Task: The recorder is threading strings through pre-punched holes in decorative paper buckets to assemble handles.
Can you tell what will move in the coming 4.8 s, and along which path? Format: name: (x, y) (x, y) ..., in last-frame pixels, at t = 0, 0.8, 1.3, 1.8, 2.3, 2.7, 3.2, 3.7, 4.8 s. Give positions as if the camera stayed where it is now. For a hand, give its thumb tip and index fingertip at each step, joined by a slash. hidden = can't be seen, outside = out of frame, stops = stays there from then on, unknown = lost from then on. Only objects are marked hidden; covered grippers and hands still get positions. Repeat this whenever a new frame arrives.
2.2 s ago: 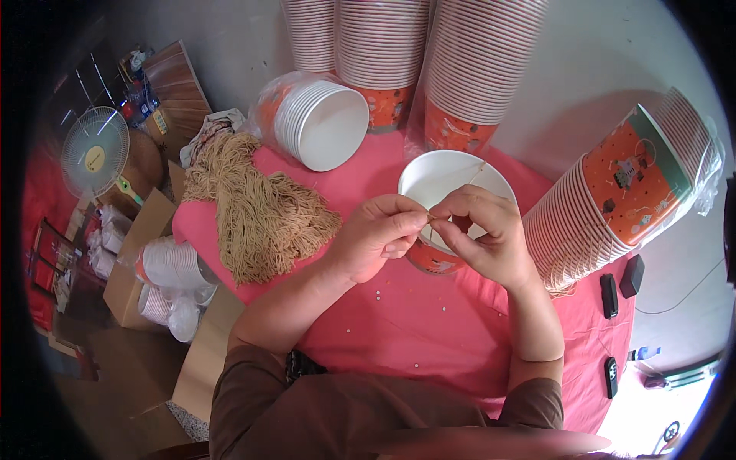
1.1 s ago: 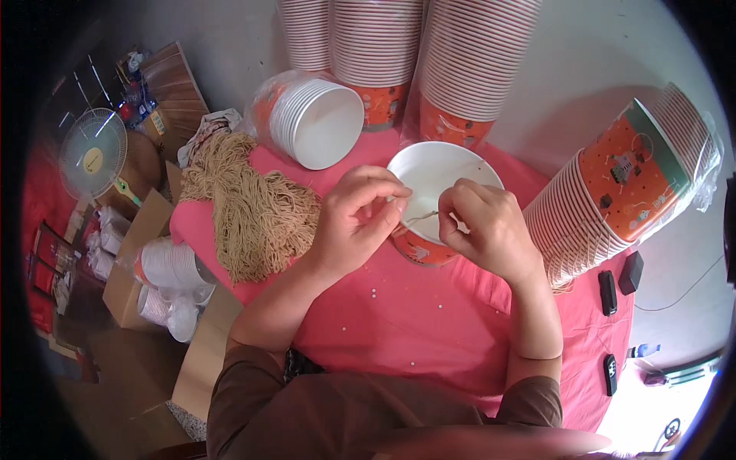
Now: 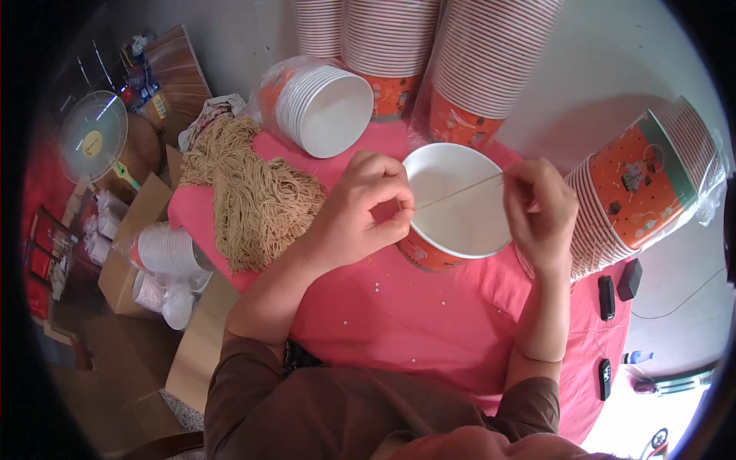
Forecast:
orange decorated paper bucket: (455, 209) (454, 194) (441, 196) (558, 194) (692, 150) (659, 153) (646, 176) (640, 175) (635, 175)
tan string: (465, 189) (527, 165) (446, 147) hidden hidden hidden hidden hidden hidden
left hand: (405, 216)/(402, 207) (401, 224)/(406, 205) (380, 168)/(392, 160) (395, 175)/(405, 173) (390, 175)/(400, 176) (388, 176)/(396, 176) (392, 181)/(400, 182) (411, 215)/(409, 211) (297, 141)/(290, 135)
right hand: (509, 185)/(513, 175) (549, 166)/(553, 160) (515, 251)/(525, 211) (649, 183)/(641, 158) unknown

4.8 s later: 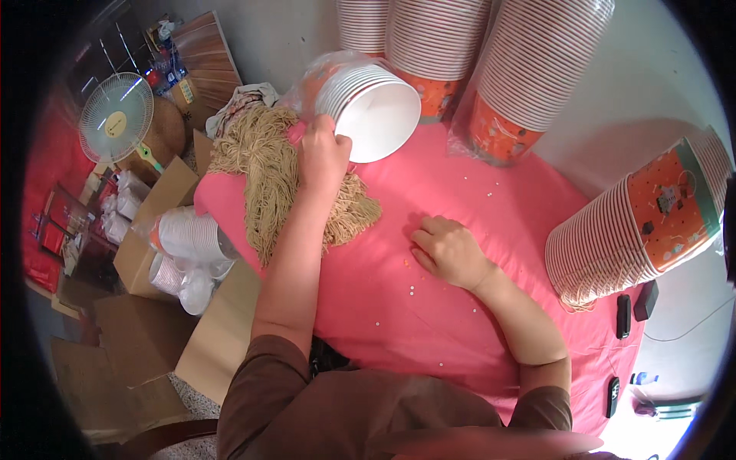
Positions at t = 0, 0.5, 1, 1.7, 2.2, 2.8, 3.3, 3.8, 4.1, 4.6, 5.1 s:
orange decorated paper bucket: (374, 117) (394, 129) (426, 161) (482, 224) (488, 217) (488, 215) (499, 209) stops
tan string: hidden hidden hidden hidden hidden hidden (471, 251) (465, 252) (464, 254) (471, 246) (498, 214)
left hand: (336, 137)/(330, 130) (359, 144)/(354, 116) (361, 142)/(364, 113) (402, 141)/(412, 142) (343, 197)/(344, 191) (349, 199)/(347, 194) (460, 257)/(461, 251) (452, 256)/(454, 251) (454, 256)/(454, 252) (459, 251)/(457, 254) (451, 249)/(448, 235)
right hand: (418, 251)/(420, 240) (420, 253)/(419, 240) (463, 220)/(466, 209) (455, 277)/(470, 271) (455, 263)/(470, 251) (451, 260)/(469, 251) (476, 264)/(488, 237) (479, 264)/(480, 247) (481, 266)/(481, 245) (480, 247)/(473, 249) (541, 203)/(542, 193)

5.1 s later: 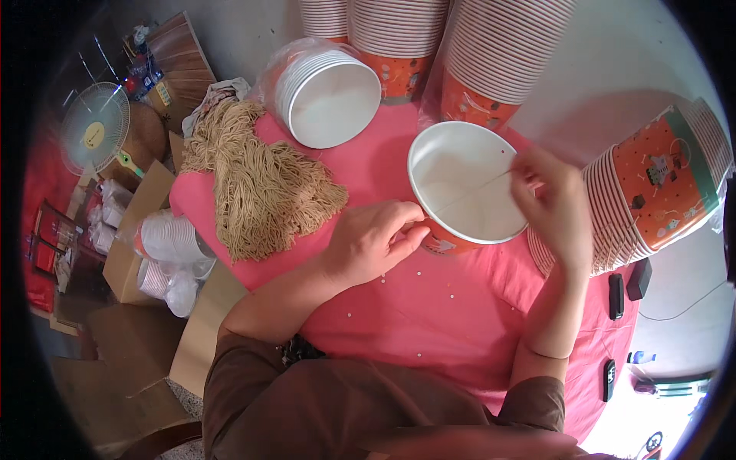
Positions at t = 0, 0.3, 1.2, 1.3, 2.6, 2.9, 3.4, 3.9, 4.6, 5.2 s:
tan string: (469, 192) (521, 190) (476, 229) (480, 227) (481, 223) (471, 238) (469, 225) (442, 218) (436, 216) (444, 217)
left hand: (421, 232)/(415, 217) (418, 229)/(413, 219) (406, 234)/(412, 223) (404, 215)/(407, 207) (439, 219)/(439, 218) (430, 207)/(432, 205) (427, 209)/(431, 208) (426, 216)/(432, 217) (433, 224)/(434, 217) (431, 217)/(438, 211)
right hand: (517, 179)/(517, 167) (640, 158)/(631, 148) (513, 242)/(511, 214) (495, 250)/(504, 223) (473, 189)/(474, 184) (484, 205)/(484, 189) (481, 216)/(481, 209) (461, 220)/(461, 212) (454, 221)/(457, 215) (451, 218)/(450, 221)

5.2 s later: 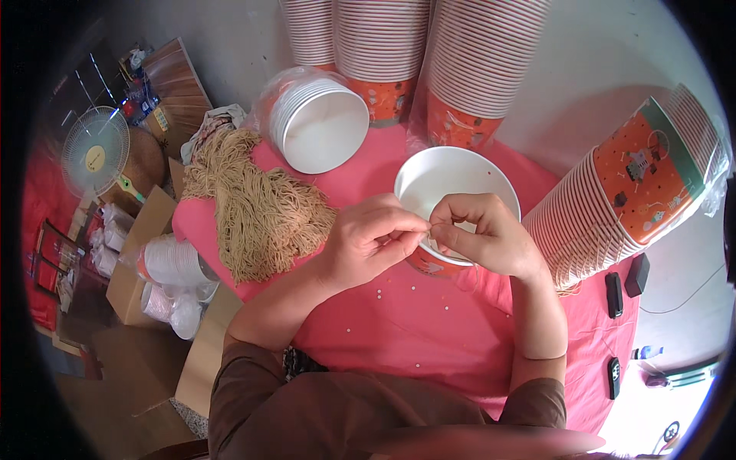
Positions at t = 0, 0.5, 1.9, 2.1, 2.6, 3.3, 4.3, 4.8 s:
tan string: (429, 232) (422, 225) (424, 220) (427, 218) (437, 213) (426, 229) (481, 207) (491, 222)
left hand: (417, 233)/(422, 227) (408, 217)/(410, 215) (409, 213)/(413, 215) (407, 211)/(411, 212) (406, 219)/(407, 213) (412, 236)/(412, 233) (408, 236)/(414, 224) (419, 240)/(421, 235)
right hand: (435, 232)/(435, 236) (424, 232)/(431, 209) (436, 225)/(438, 221) (440, 226)/(444, 221) (453, 221)/(456, 212) (444, 241)/(440, 226) (542, 177)/(549, 171) (539, 199)/(552, 198)

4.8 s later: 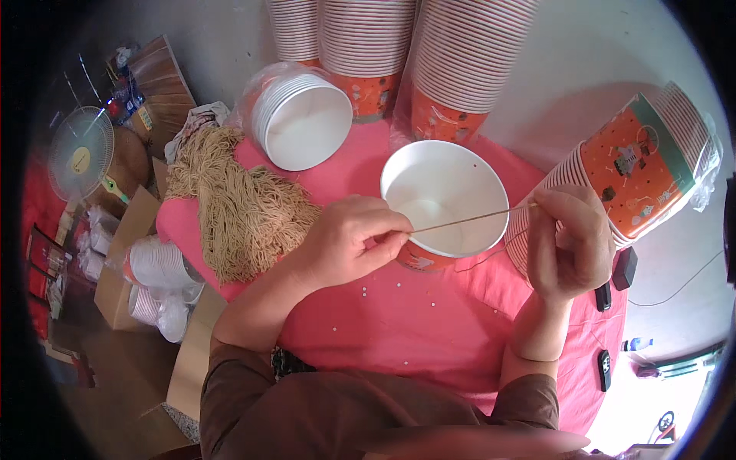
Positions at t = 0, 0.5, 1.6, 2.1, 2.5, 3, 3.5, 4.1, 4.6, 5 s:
orange decorated paper bucket: (442, 206) (419, 191) (398, 199) (398, 199) (398, 199) (398, 199) (408, 191) (453, 164) (455, 170) (459, 175)
tan string: (477, 217) (429, 183) (427, 187) (424, 194) (417, 178) (399, 202) (418, 183) (482, 172) (486, 181) (487, 183)
left hand: (404, 237)/(406, 231) (341, 165)/(347, 155) (404, 250)/(417, 251) (346, 189)/(353, 187) (390, 233)/(393, 226) (364, 221)/(363, 199) (365, 230)/(370, 218) (378, 235)/(389, 222) (378, 240)/(389, 225) (382, 242)/(393, 227)
right hand: (527, 194)/(541, 192) (490, 197)/(488, 181) (464, 214)/(469, 197) (487, 164)/(488, 150) (405, 250)/(395, 201) (422, 223)/(420, 214) (421, 231)/(421, 224) (435, 247)/(436, 235) (433, 254)/(435, 245) (430, 251)/(433, 245)

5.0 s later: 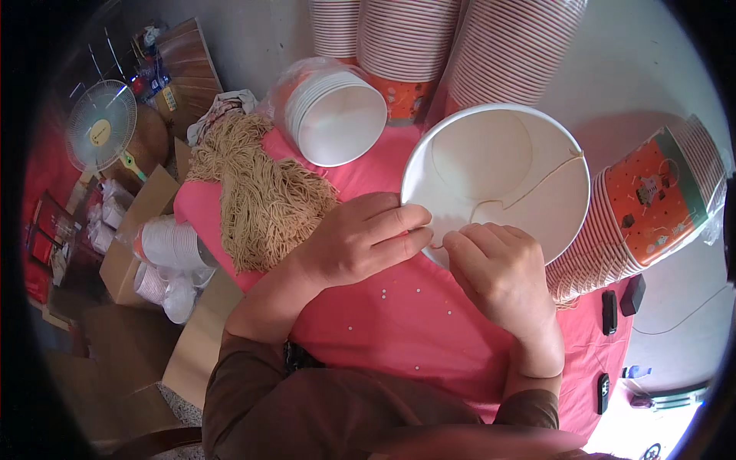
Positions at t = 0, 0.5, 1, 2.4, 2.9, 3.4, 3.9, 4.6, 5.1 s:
orange decorated paper bucket: (495, 189) (494, 188) (494, 192) (464, 208) stops
tan string: (519, 199) (517, 200) (516, 204) (443, 224) (451, 223) (440, 217) (447, 212) (450, 201) (446, 205)
left hand: (411, 247)/(425, 233) (412, 245)/(424, 234) (412, 245)/(424, 238) (410, 211)/(410, 208) (409, 200)/(415, 175) (425, 220)/(430, 213) (438, 208)/(435, 207) (427, 198)/(433, 204) (430, 205)/(437, 209)
right hand: (458, 260)/(462, 254) (463, 263)/(466, 251) (457, 259)/(459, 254) (464, 229)/(458, 221) (461, 221)/(455, 207) (444, 222)/(445, 211) (461, 211)/(458, 199) (460, 209)/(462, 197) (459, 212)/(466, 204)

